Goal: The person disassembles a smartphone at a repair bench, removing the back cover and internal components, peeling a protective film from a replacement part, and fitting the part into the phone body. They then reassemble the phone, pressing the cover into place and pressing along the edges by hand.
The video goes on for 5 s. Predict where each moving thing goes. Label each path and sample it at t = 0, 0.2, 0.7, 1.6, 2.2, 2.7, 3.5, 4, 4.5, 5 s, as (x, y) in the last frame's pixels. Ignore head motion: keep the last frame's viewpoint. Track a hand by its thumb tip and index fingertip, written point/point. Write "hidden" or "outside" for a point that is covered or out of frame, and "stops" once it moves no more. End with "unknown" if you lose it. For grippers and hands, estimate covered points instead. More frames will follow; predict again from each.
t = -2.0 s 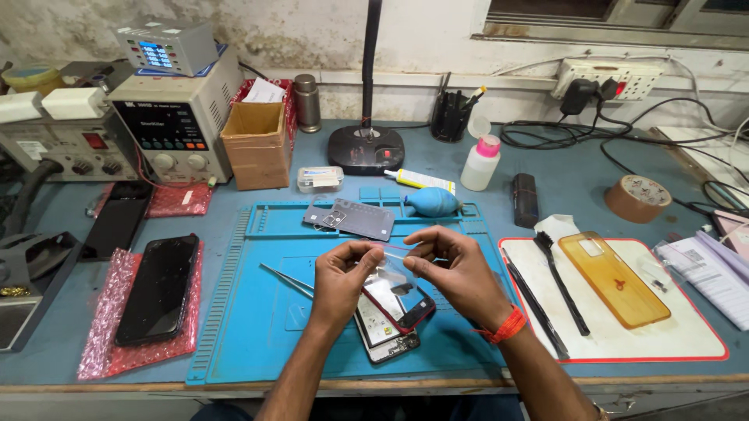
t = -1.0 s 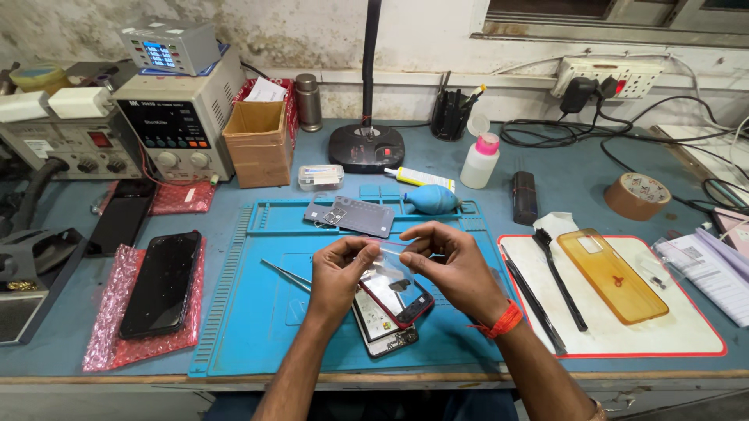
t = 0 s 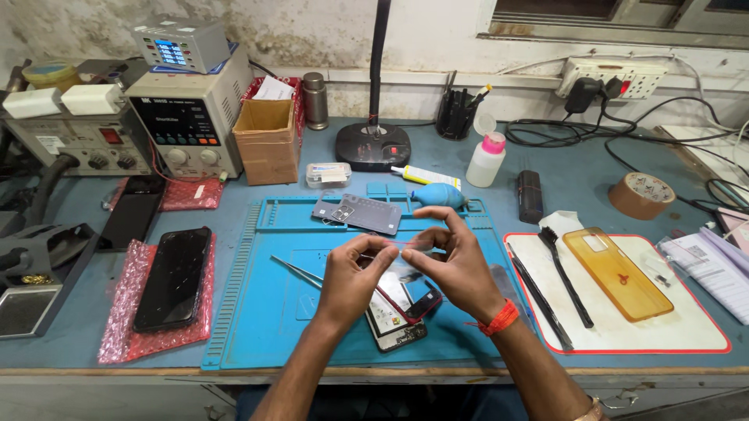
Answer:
small clear plastic parts bag: (404, 268) (404, 272) (398, 267) (396, 266) (401, 265) (405, 264) (389, 261) (399, 255) (399, 257) (392, 256)
right hand: (406, 256)/(414, 218) (404, 256)/(416, 219) (415, 257)/(425, 217) (413, 258)/(415, 239) (417, 256)/(417, 240) (420, 256)/(420, 239) (408, 249)/(408, 235) (420, 247)/(421, 233) (418, 249)/(418, 237) (411, 251)/(416, 234)

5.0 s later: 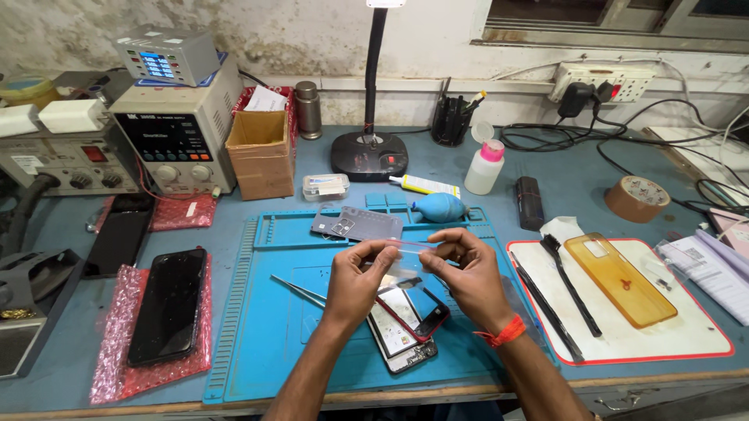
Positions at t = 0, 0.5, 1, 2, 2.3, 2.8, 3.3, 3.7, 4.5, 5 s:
small clear plastic parts bag: (407, 264) (423, 271) (436, 278) (578, 301) stops
red phone midframe: (413, 306) (413, 306) (413, 306) (392, 301) (392, 311) (386, 327) (387, 327) (386, 327) (386, 330) (388, 323)
left hand: (396, 251)/(399, 246) (413, 264)/(413, 263) (408, 273)/(411, 269) (338, 303)/(337, 293) (334, 299)/(333, 294) (358, 317)/(353, 307) (370, 326)/(361, 310) (368, 327)/(356, 308) stops
right hand: (424, 257)/(428, 239) (435, 265)/(435, 261) (452, 266)/(444, 266) (397, 335)/(411, 276) (404, 335)/(414, 283) (382, 348)/(395, 299) (386, 316)/(370, 306) (385, 311)/(367, 307) (373, 301)/(364, 289) (409, 322)/(408, 296)

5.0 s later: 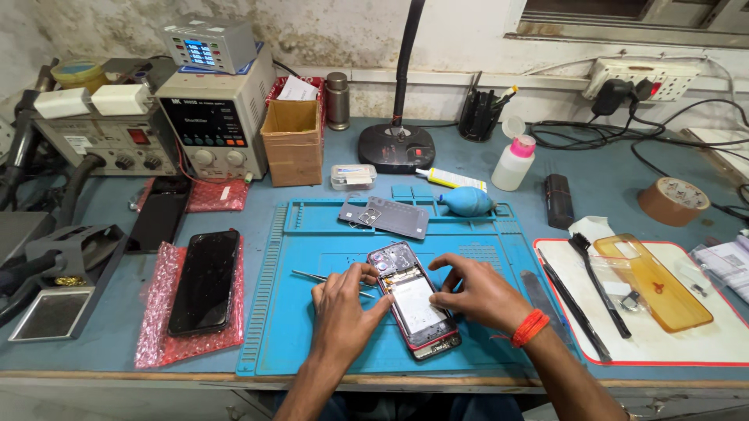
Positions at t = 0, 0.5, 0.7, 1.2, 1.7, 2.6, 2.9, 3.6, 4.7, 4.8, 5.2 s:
red phone midframe: (412, 297) (381, 271) (353, 318) stops
left hand: (392, 301)/(375, 279) (353, 309)/(344, 287) (330, 323)/(318, 301) (338, 367)/(338, 350) (344, 412)/(311, 351) outside/(294, 355) (323, 414)/(287, 361) (308, 384)/(302, 354) (414, 378)/(401, 329) (410, 375)/(400, 326) (390, 367)/(384, 331)
right hand: (434, 298)/(433, 272) (400, 285)/(401, 268) (409, 283)/(415, 269) (447, 324)/(459, 287) (460, 342)/(469, 303) (459, 348)/(466, 310) (455, 349)/(464, 313) (465, 346)/(471, 318) (422, 329)/(425, 298) (418, 328)/(422, 297) (408, 322)/(412, 293)

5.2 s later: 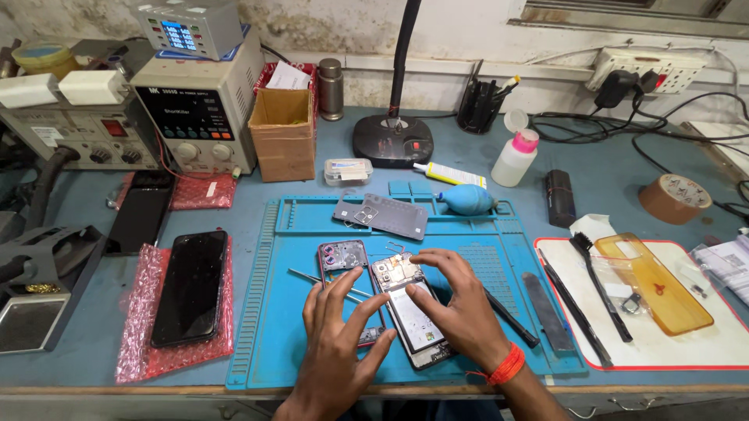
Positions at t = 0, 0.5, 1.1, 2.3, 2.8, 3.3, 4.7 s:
left hand: (390, 335)/(385, 299) (378, 342)/(375, 324) (410, 366)/(409, 357) (386, 322)/(382, 313) unknown
right hand: (410, 289)/(414, 261) (411, 287)/(414, 261) (414, 309)/(424, 275) (426, 341)/(446, 295) (435, 324)/(430, 316) (414, 336)/(432, 298) (408, 312)/(400, 302)

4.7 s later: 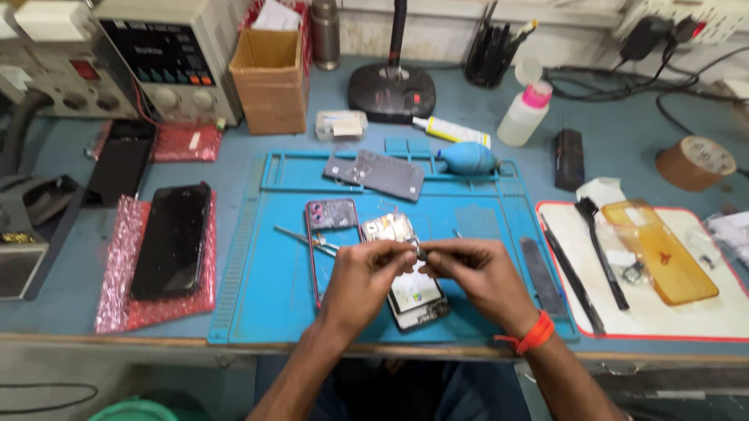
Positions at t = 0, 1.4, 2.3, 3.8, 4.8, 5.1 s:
small black phone component: (420, 251) (434, 278) (426, 318) (424, 337) (418, 325) (429, 326)
left hand: (411, 257)/(411, 250) (421, 279)/(421, 275) (404, 321)/(409, 294) (404, 327)/(407, 319) (397, 351)/(410, 323) (395, 355)/(409, 328)
right hand: (434, 259)/(423, 247) (441, 267)/(439, 257) (438, 309)/(436, 300) (439, 330)/(437, 312) (413, 360)/(418, 322) (452, 332)/(450, 305)

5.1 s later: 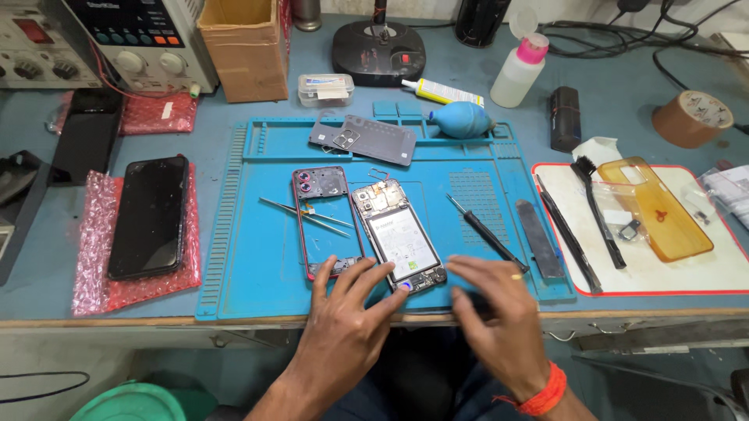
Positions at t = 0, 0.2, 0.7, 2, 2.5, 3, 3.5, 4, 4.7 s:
red phone midframe: (328, 222) (328, 222) (325, 224) (311, 220) (369, 236) (282, 219) (288, 215) (308, 214) (377, 239)
opened phone body with white battery: (398, 236) (399, 236) (404, 236) (423, 237) (401, 251) stops
left hand: (390, 319)/(404, 290) (391, 321)/(400, 289) (352, 282)/(348, 250) (338, 277)/(324, 255) (425, 286)/(402, 266) (347, 251)/(323, 238) (352, 250)/(329, 235) (372, 249)/(349, 231) (448, 279)/(413, 257)
right hand: (449, 292)/(445, 265) (424, 295)/(451, 239) (410, 288)/(432, 224) (459, 272)/(452, 217) (452, 245)/(439, 211) (407, 249)/(373, 227) (406, 246)/(370, 232) (391, 255)/(375, 238) (426, 314)/(423, 219)

